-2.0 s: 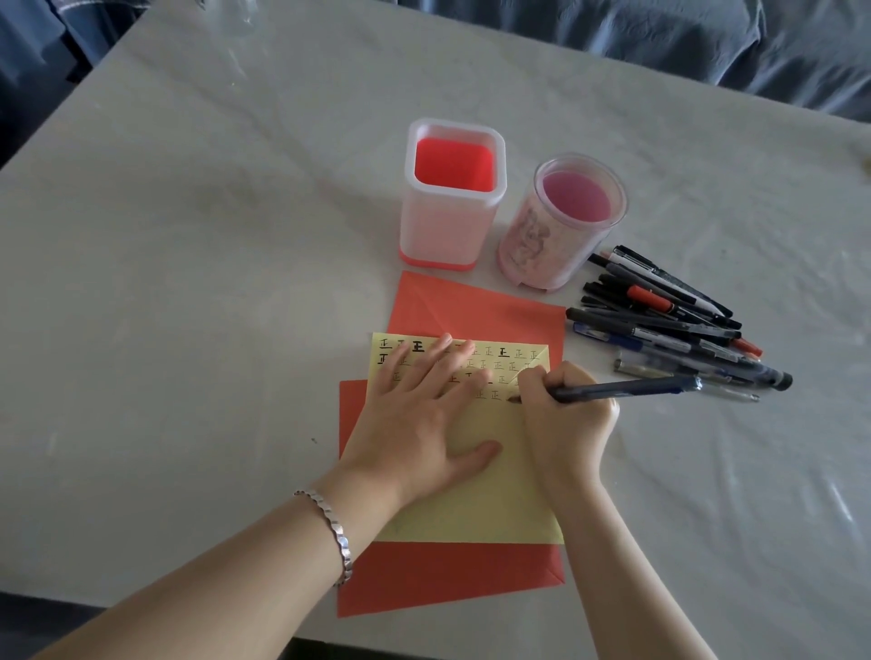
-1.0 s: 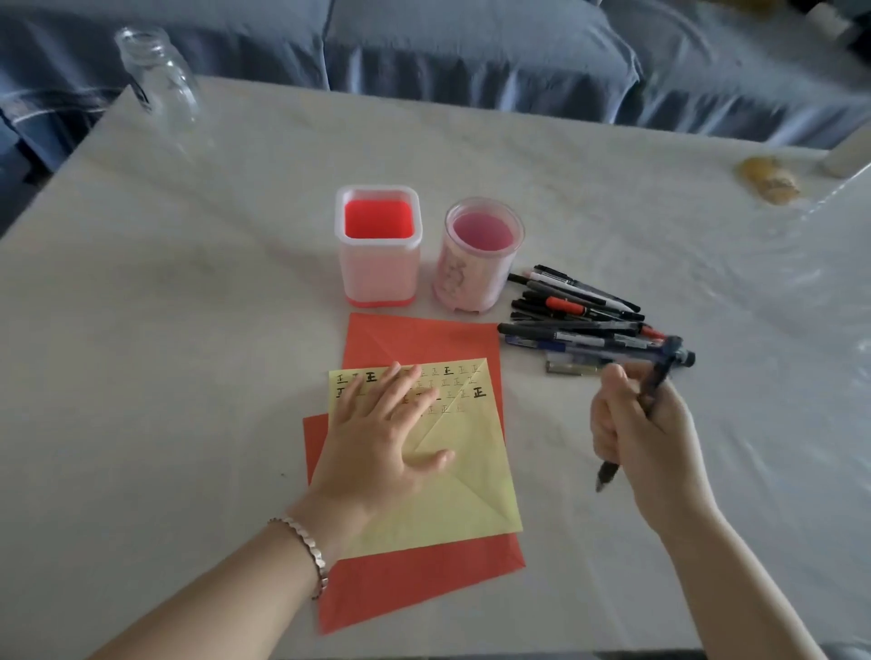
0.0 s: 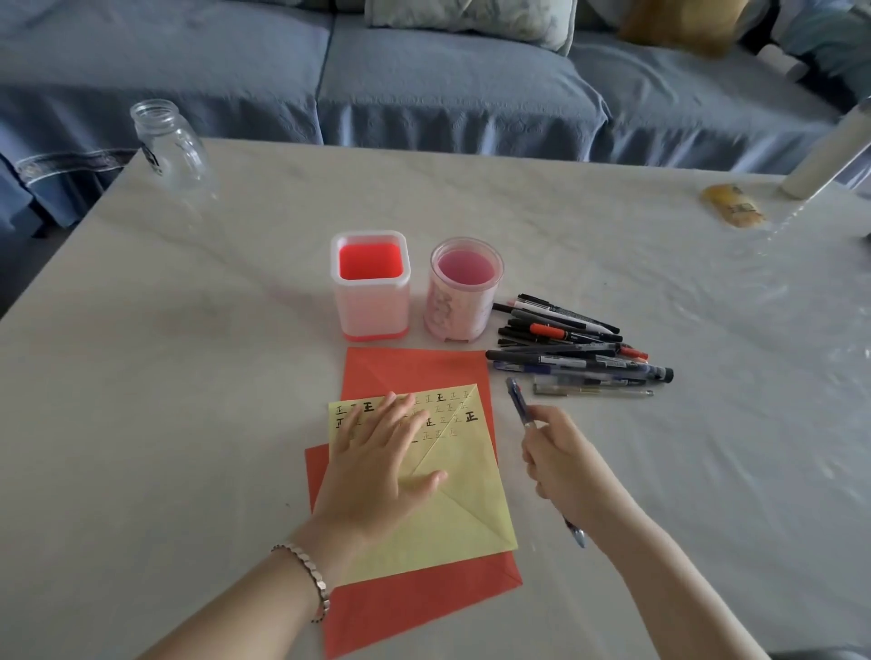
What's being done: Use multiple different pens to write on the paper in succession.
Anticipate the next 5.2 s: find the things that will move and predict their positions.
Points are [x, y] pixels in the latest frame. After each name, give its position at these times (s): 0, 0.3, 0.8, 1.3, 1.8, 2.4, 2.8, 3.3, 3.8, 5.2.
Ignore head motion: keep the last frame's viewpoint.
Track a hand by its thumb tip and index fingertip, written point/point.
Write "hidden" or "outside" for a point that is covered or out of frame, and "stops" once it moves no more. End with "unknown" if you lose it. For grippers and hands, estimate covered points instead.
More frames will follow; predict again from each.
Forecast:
dark retractable pen with red-accented clip: [546, 463] [497, 457] [302, 379] [266, 381] [274, 374] stops
silver pen with black ends: [551, 359] [551, 359] [538, 356] [501, 392] [495, 425] [529, 461] [564, 440] [537, 406] [523, 412] [521, 410]
black pen cap: [508, 355] [508, 355] [509, 354] [463, 386] [441, 440] [381, 437] [350, 435] [317, 434] stops
left hand: [445, 470]/[429, 407] [469, 463]/[478, 413] [279, 408]/[279, 397] [334, 387]/[323, 353] [449, 444]/[463, 440] [429, 450]/[416, 461] [351, 425]/[345, 410] [462, 462]/[451, 400] [465, 463]/[451, 408] [464, 464]/[450, 407]
right hand: [530, 419]/[511, 412] [493, 458]/[469, 453] [551, 363]/[536, 340] [499, 390]/[486, 375] [442, 426]/[455, 437] [485, 436]/[496, 479] [524, 411]/[500, 417] [490, 380]/[498, 421] [486, 394]/[493, 431] [485, 405]/[497, 432]

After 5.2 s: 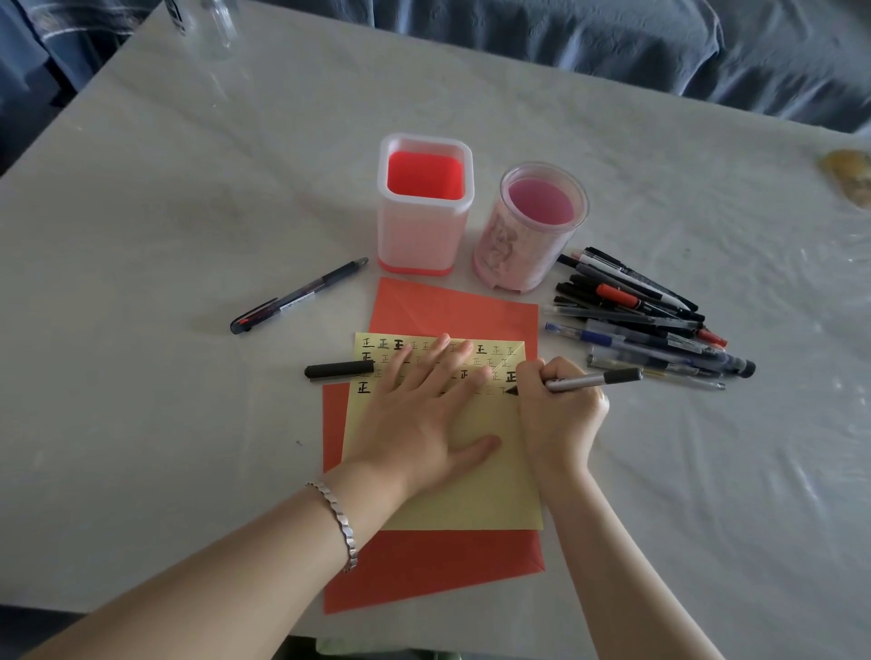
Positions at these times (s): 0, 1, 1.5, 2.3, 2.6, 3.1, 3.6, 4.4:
silver pen with black ends: [574, 382] [580, 384] [605, 424] [626, 434] [625, 443] [594, 477] [315, 321] [294, 314]
black pen cap: [339, 369] [339, 369] [312, 371] [453, 407] [463, 422] [351, 368] [290, 339] [252, 337]
clear pen with blue grip: [625, 344] [625, 344] [625, 344] [625, 344] [625, 344] [625, 344] [605, 340] [530, 387]
left hand: [502, 432]/[491, 364] [501, 432]/[493, 356] [400, 395]/[420, 352] [472, 408]/[475, 395] [484, 425]/[499, 420] [552, 494]/[509, 494] [289, 359]/[282, 351] [522, 392]/[517, 361]
right hand: [531, 369]/[543, 402] [535, 370]/[552, 403] [540, 381]/[546, 406] [640, 382]/[572, 409] [627, 389]/[583, 445] [570, 441]/[576, 473] [601, 336]/[596, 315] [514, 392]/[517, 375]

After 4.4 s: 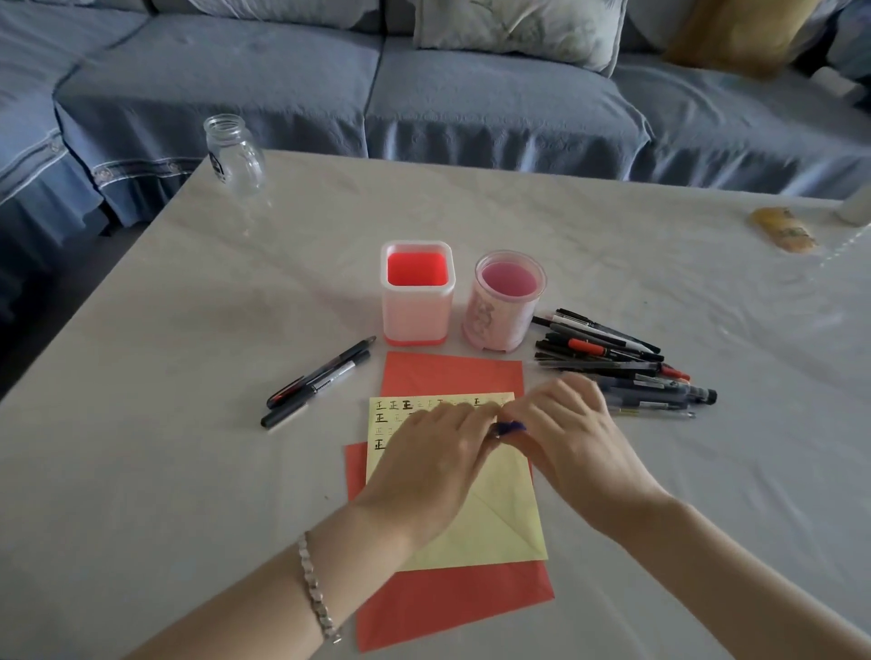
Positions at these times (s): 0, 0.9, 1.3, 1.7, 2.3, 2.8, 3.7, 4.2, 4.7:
clear pen with blue grip: [514, 426] [583, 448] [606, 453] [620, 475] [589, 412] [580, 422] stops
left hand: [505, 428]/[502, 406] [523, 467]/[518, 474] [368, 457]/[398, 436] [435, 449]/[444, 413] [504, 492]/[517, 451] stops
right hand: [500, 429]/[502, 417] [511, 424]/[539, 471] [558, 421]/[561, 456] [576, 442]/[560, 448] [535, 388]/[540, 433] [534, 402]/[537, 439] [535, 411]/[542, 444] stops

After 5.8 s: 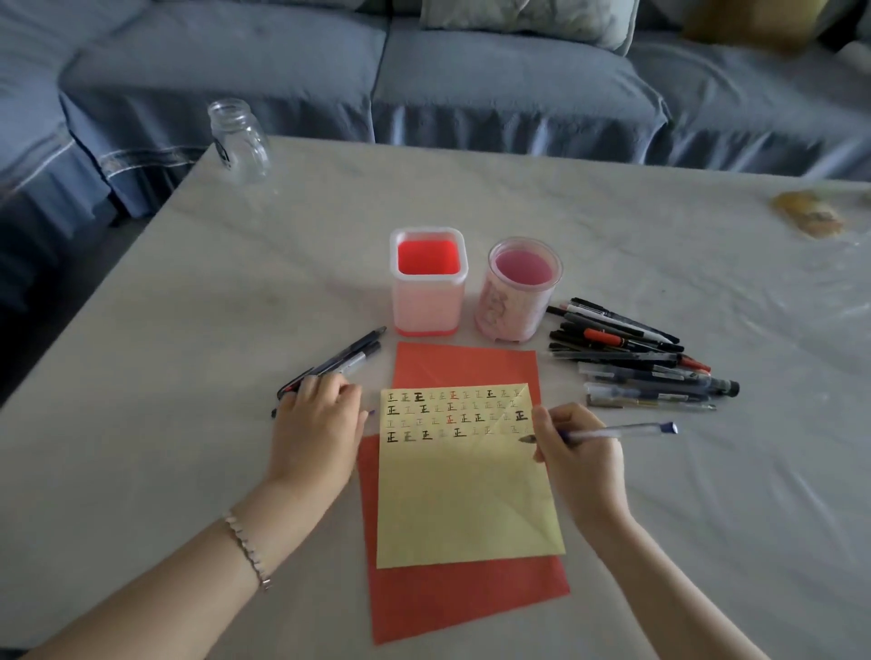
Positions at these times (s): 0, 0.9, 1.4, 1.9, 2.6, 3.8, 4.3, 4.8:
clear pen with blue grip: [600, 433] [641, 442] [611, 454] [580, 453] [327, 389] stops
clear pen cap with blue clip: hidden [458, 426] [492, 455] [381, 435] [286, 418] stops
clear pen with gray grip and black end: [616, 357] [616, 357] [616, 357] [616, 357] [584, 361] [555, 428] [588, 447] [588, 456]
left hand: [347, 432]/[345, 415] [469, 425]/[474, 422] [516, 462]/[525, 447] [517, 475]/[522, 477] [390, 454]/[375, 427] [493, 452]/[498, 445] [522, 469]/[511, 514] [450, 431]/[443, 448]
right hand: [534, 408]/[531, 430] [598, 381]/[558, 423] [556, 398]/[574, 457] [526, 436]/[542, 476] [592, 363]/[585, 346] [523, 416]/[518, 445] [512, 425]/[528, 486] [527, 410]/[513, 442]

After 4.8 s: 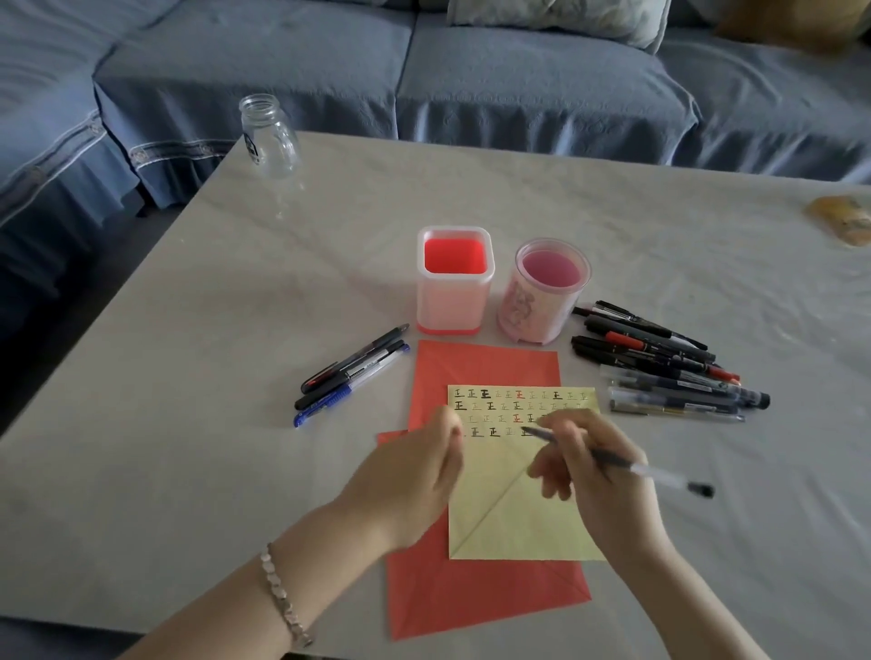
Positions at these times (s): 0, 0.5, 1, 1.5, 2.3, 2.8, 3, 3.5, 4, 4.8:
clear pen with gray grip and black end: [618, 463] [528, 492] [560, 438] [544, 432] [536, 433] [536, 432] [537, 431] [534, 432] [541, 432] [644, 486]
transparent pen cap: hidden hidden hidden [364, 432] [364, 432] [364, 432] [364, 432] [364, 432] [364, 432] [431, 428]
left hand: [476, 432]/[468, 448] [438, 449]/[426, 404] [484, 482]/[465, 424] [485, 485]/[468, 425] [484, 485]/[467, 423] [484, 485]/[467, 426] [485, 484]/[467, 423] [484, 484]/[467, 425] [484, 485]/[467, 424] [363, 447]/[363, 441]
right hand: [555, 414]/[540, 445] [477, 504]/[495, 452] [537, 395]/[506, 401] [500, 409]/[503, 453] [496, 412]/[503, 448] [496, 418]/[502, 455] [496, 417]/[504, 454] [493, 415]/[500, 454] [499, 420]/[508, 455] [569, 452]/[573, 476]

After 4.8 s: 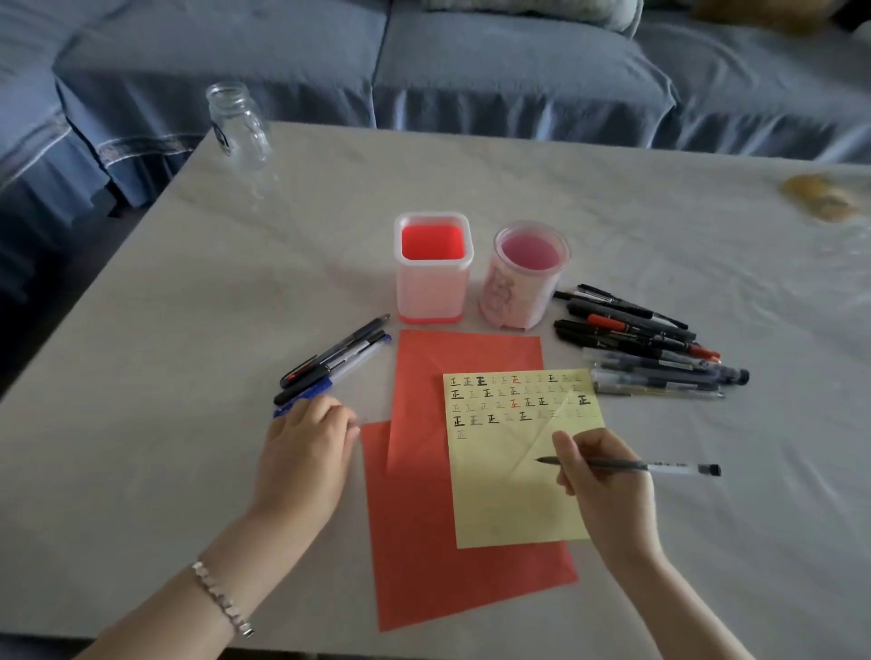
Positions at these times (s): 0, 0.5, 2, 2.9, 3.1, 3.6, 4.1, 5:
clear pen with gray grip and black end: [629, 465] [633, 438] [584, 434] [354, 371] stops
transparent pen cap: [413, 417] [479, 409] hidden hidden [313, 405] stops
dark blue-gray pen: [656, 366] [656, 366] [656, 366] [709, 390] [710, 389] [626, 372] [583, 413] [610, 443]
left hand: [348, 440]/[347, 434] [479, 412]/[488, 411] [525, 458]/[520, 459] [416, 402]/[428, 380] [452, 395]/[465, 385] [519, 404]/[524, 422] [528, 437]/[540, 431] [418, 423]/[418, 393]
right hand: [555, 436]/[559, 460] [637, 384]/[541, 405] [553, 407]/[536, 448] [629, 369]/[606, 347] [618, 366]/[593, 342] [517, 409]/[515, 399] [513, 384]/[536, 431] [559, 406]/[550, 432]

